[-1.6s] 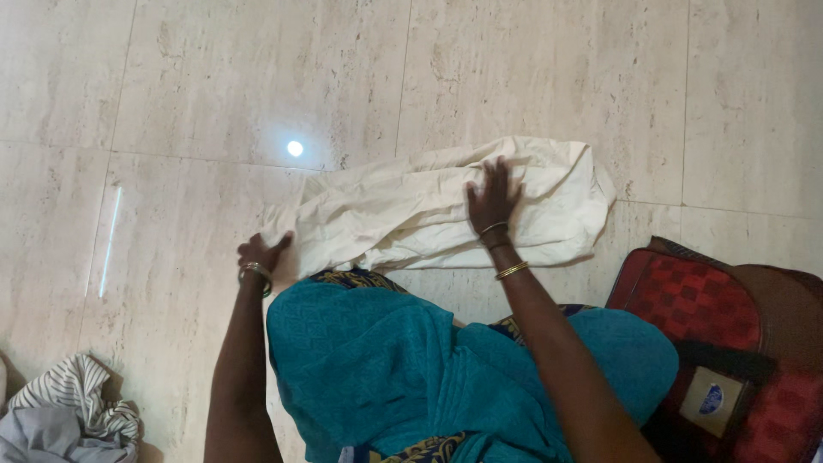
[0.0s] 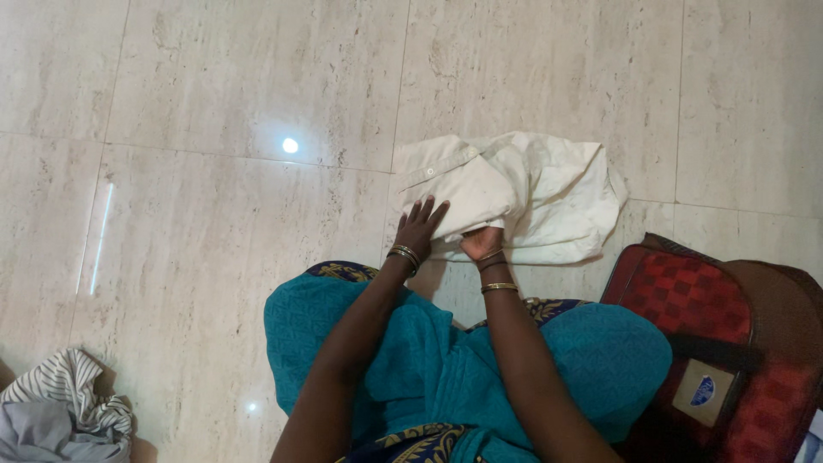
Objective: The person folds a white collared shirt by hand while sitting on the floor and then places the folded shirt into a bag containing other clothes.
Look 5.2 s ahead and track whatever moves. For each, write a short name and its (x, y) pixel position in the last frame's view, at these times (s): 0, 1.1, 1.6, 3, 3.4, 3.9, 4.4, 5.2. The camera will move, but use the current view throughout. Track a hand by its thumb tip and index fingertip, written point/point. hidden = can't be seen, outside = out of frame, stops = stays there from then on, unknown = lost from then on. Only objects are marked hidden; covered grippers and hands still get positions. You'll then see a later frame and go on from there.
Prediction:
white collared shirt: (504, 197) (499, 195) (439, 197) (443, 194) (443, 194) (446, 196) (444, 190) (450, 197)
left hand: (427, 240)/(444, 202) (412, 205)/(417, 188) (277, 229)/(285, 221) (392, 194)/(388, 190) (325, 191)/(320, 188) (361, 195)/(353, 175) (434, 192)/(452, 166) (357, 239)/(354, 211)
right hand: (495, 202)/(466, 193) (383, 194)/(385, 170) (480, 174)/(489, 157) (461, 220)/(463, 195) (464, 219)/(466, 195) (499, 184)/(497, 168) (518, 176)/(512, 170) (526, 224)/(519, 217)

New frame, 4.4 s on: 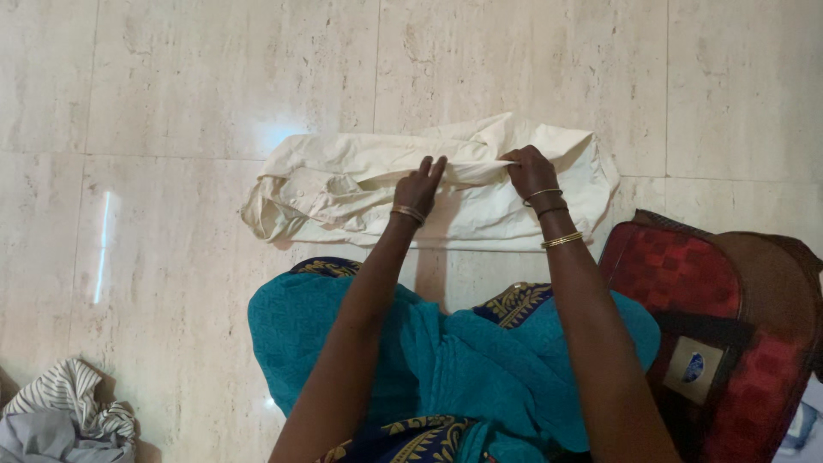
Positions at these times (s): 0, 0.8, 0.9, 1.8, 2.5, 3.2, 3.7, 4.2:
left hand: (425, 187)/(441, 160) (351, 240)/(346, 212) (351, 214)/(342, 189) (283, 151)/(268, 141) (310, 202)/(312, 205) (278, 201)/(277, 195) (281, 216)/(298, 200) (308, 214)/(311, 202)
right hand: (510, 165)/(504, 160) (523, 214)/(516, 207) (520, 210)/(515, 204) (528, 191)/(528, 189) (528, 189)/(528, 187) (535, 184)/(535, 183) (545, 197)/(538, 190) (566, 144)/(576, 136)

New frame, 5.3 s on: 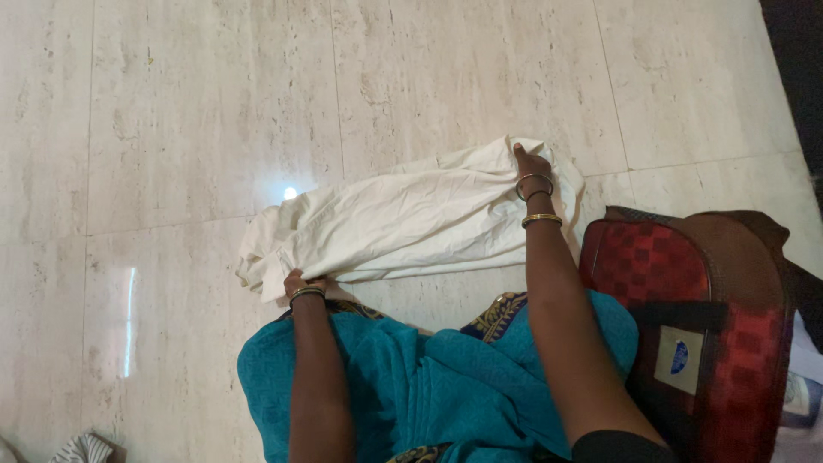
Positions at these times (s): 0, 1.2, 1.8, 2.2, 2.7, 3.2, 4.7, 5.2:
left hand: (298, 262)/(300, 255) (299, 257)/(299, 263) outside outside outside outside outside (435, 343)/(455, 309)
right hand: (514, 142)/(523, 162) (540, 146)/(555, 132) (487, 218)/(490, 195) (478, 196)/(478, 180) (430, 230)/(441, 201) (430, 227)/(440, 197) (434, 228)/(439, 203) (429, 231)/(433, 202)

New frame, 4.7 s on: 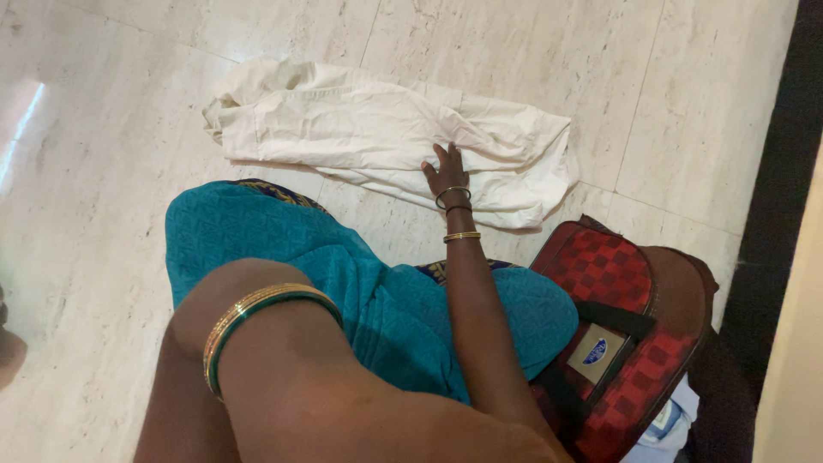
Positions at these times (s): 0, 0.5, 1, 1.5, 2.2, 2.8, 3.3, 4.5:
white collared shirt: (392, 138) (392, 138) (392, 138) (392, 138) (424, 141) (480, 156) (388, 139) (387, 149)
left hand: outside (444, 188)/(473, 167) (376, 137)/(380, 118) (306, 105)/(303, 79) (308, 82)/(309, 78) (397, 153)/(378, 143) (303, 126)/(289, 111) (387, 172)/(393, 151)
right hand: (423, 166)/(436, 145) (417, 167)/(432, 143) (397, 127)/(400, 117) (468, 147)/(492, 132) (406, 116)/(413, 103) (487, 171)/(470, 149) (507, 164)/(484, 148) (412, 137)/(421, 131)

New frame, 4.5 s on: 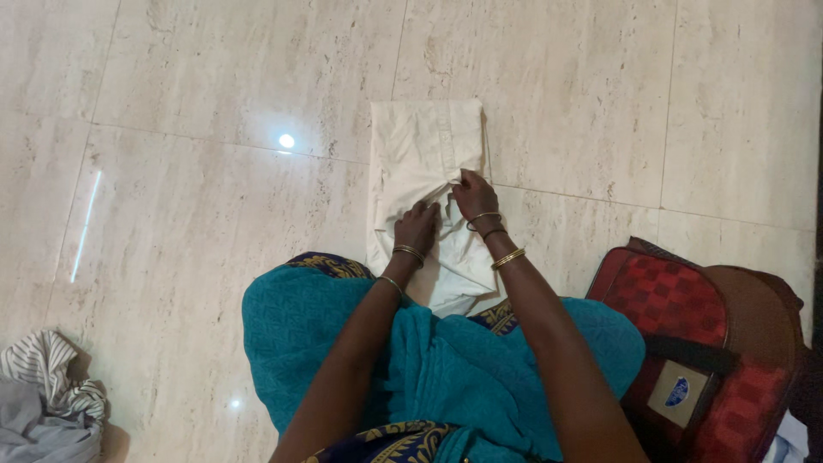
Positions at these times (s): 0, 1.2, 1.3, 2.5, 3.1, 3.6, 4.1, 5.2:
white collared shirt: (430, 199) (431, 207) (430, 205) (433, 197) (431, 197) (431, 204) (417, 200) (410, 205)
left hand: (434, 224)/(437, 203) (411, 208)/(422, 202) (416, 220)/(427, 214) (361, 212)/(360, 181) (387, 230)/(402, 214) (394, 204)/(387, 219) (370, 204)/(358, 208) (388, 187)/(391, 185)
right hand: (454, 187)/(461, 179) (475, 202)/(474, 191) (466, 211)/(462, 202) (510, 207)/(508, 174) (483, 223)/(466, 211) (470, 206)/(484, 219) (464, 204)/(467, 198) (469, 185)/(465, 175)

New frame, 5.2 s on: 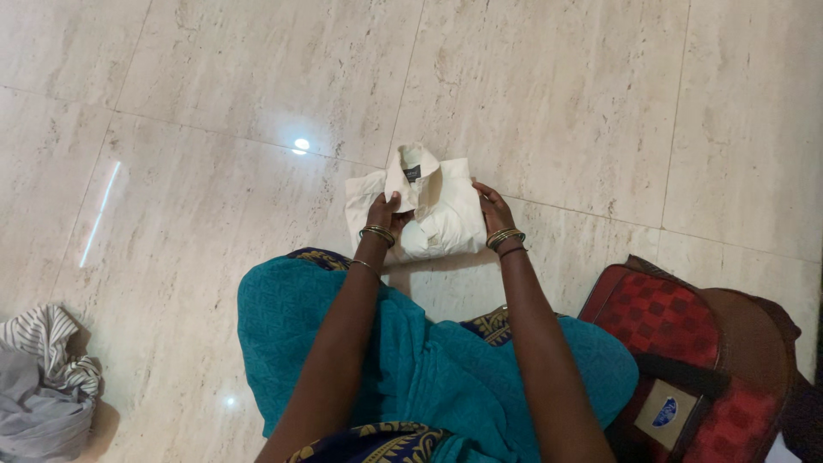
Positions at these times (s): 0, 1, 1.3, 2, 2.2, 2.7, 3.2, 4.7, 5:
white collared shirt: (418, 210) (416, 204) (418, 203) (422, 207) (425, 211) (423, 226) (420, 225) (424, 219) (423, 229)
left hand: (397, 191)/(400, 189) (397, 194)/(396, 192) (416, 213)/(412, 201) (425, 257)/(424, 232) (426, 272)/(428, 234) (438, 253)/(427, 239) (426, 244)/(424, 223) (436, 252)/(426, 232) (435, 244)/(426, 234)
right hand: (476, 193)/(473, 184) (463, 194)/(473, 211) (477, 185)/(480, 190) (445, 226)/(450, 216) (447, 240)/(452, 216) (477, 223)/(483, 209) (456, 238)/(454, 228) (434, 247)/(440, 217) (436, 244)/(440, 228)

